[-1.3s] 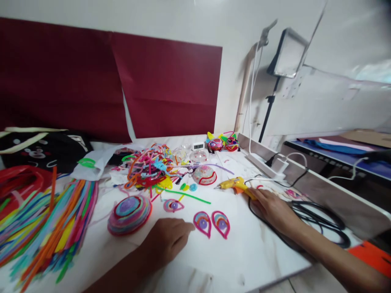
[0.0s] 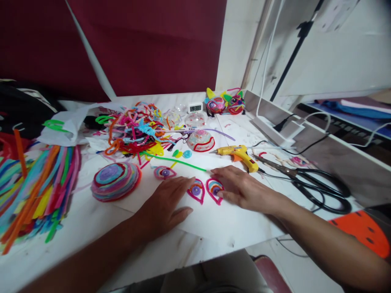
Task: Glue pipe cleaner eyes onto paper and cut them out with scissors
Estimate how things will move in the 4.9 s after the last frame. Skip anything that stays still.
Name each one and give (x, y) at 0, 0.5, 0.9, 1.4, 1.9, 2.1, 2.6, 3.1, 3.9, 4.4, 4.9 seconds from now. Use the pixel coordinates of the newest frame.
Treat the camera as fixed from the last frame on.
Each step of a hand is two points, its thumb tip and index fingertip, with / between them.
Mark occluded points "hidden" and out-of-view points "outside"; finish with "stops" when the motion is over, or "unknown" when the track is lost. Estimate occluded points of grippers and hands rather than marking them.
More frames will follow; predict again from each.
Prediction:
green pipe cleaner: (175, 160) (175, 160) (171, 160) (172, 158) (177, 158) (180, 155) (184, 147) (186, 150) stops
left hand: (187, 206)/(195, 180) (185, 210)/(200, 191) (189, 214)/(202, 194) (184, 212)/(200, 194) (182, 213)/(200, 194) (186, 214)/(199, 193) (175, 190)/(185, 183) (176, 185)/(182, 180) (181, 189)/(183, 180) (179, 189)/(183, 180) (273, 224)/(277, 192)
right hand: (219, 193)/(209, 173) (204, 170)/(202, 165) (196, 169)/(200, 167) (199, 166)/(203, 166) (207, 161)/(208, 163) (209, 159)/(209, 160) (218, 151)/(220, 150) (218, 153)/(220, 151) (278, 166)/(279, 170) (302, 181)/(299, 184) (293, 196)/(293, 208)

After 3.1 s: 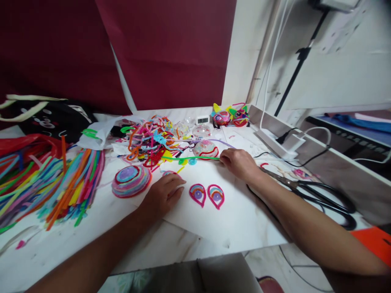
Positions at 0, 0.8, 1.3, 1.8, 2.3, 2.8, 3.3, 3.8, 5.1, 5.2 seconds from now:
large black scissors: (294, 186) (294, 186) (294, 186) (294, 186) (297, 187) (316, 183) (318, 243) (296, 257) (273, 262) (275, 260)
left hand: (181, 188)/(186, 184) (185, 193)/(188, 185) (184, 192)/(188, 185) (267, 230)/(272, 200) (290, 249)/(289, 211) (291, 244)/(288, 211) (231, 258)/(243, 241) (220, 243)/(223, 232) (217, 222)/(220, 217) (218, 222)/(220, 218)
right hand: (220, 162)/(222, 160) (279, 177)/(279, 181) (304, 193)/(301, 197) (289, 206)/(291, 218) (321, 202)/(313, 194) (338, 199)/(335, 183) (332, 278)/(297, 235) (312, 278)/(292, 261) (286, 276)/(258, 269) (288, 272)/(259, 267)

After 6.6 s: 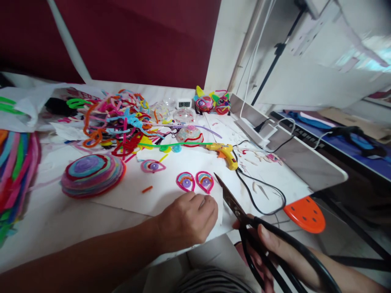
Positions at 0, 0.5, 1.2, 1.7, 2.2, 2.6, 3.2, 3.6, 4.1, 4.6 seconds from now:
large black scissors: (245, 221) (246, 217) (244, 218) (243, 219) (243, 217) (244, 216) (241, 212) (242, 211) (242, 207) (243, 206)
left hand: (210, 213)/(215, 204) (210, 211)/(213, 204) (209, 211)/(211, 206) (209, 210)/(210, 206) (209, 211)/(210, 206) (209, 211)/(209, 208) stops
right hand: (253, 228)/(236, 231) (247, 212)/(257, 248) (246, 209)/(252, 241) (244, 208)/(243, 236) (246, 206)/(235, 230) (247, 206)/(242, 236) (242, 203)/(253, 240) (246, 202)/(237, 228) (243, 198)/(255, 238) (246, 200)/(248, 230)

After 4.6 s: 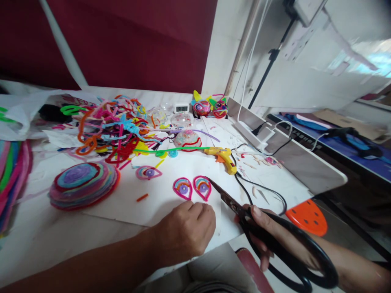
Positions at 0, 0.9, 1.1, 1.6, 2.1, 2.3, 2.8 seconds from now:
large black scissors: (244, 214) (244, 204) (245, 204) (245, 199) (246, 194) (245, 193) (244, 187)
right hand: (247, 208)/(249, 240) (244, 198)/(252, 223) (247, 198)/(253, 222) (248, 193)/(257, 220) (244, 189)/(259, 212) (247, 188)/(252, 208) (246, 181)/(236, 197)

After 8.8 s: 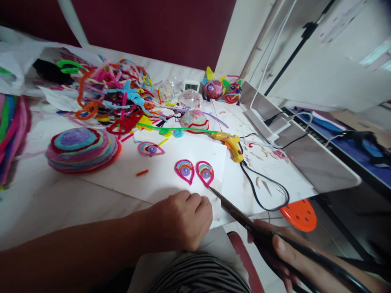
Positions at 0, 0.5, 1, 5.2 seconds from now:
white paper sheet with pipe cleaner eyes: (167, 168) (167, 168) (167, 168) (176, 173)
right hand: (268, 241)/(252, 254) (272, 244)/(251, 254) (259, 246)/(247, 249) (270, 234)/(240, 224)

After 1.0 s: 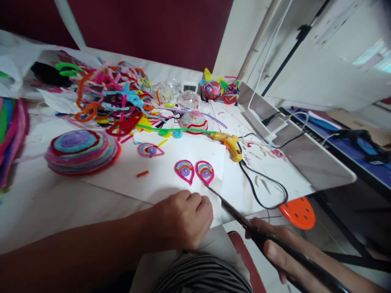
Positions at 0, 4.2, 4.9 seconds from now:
large black scissors: (253, 230) (254, 221) (252, 222)
white paper sheet with pipe cleaner eyes: (167, 168) (176, 173) (175, 174)
right hand: (259, 242)/(248, 246) (269, 231)/(240, 222) (261, 230)/(257, 242)

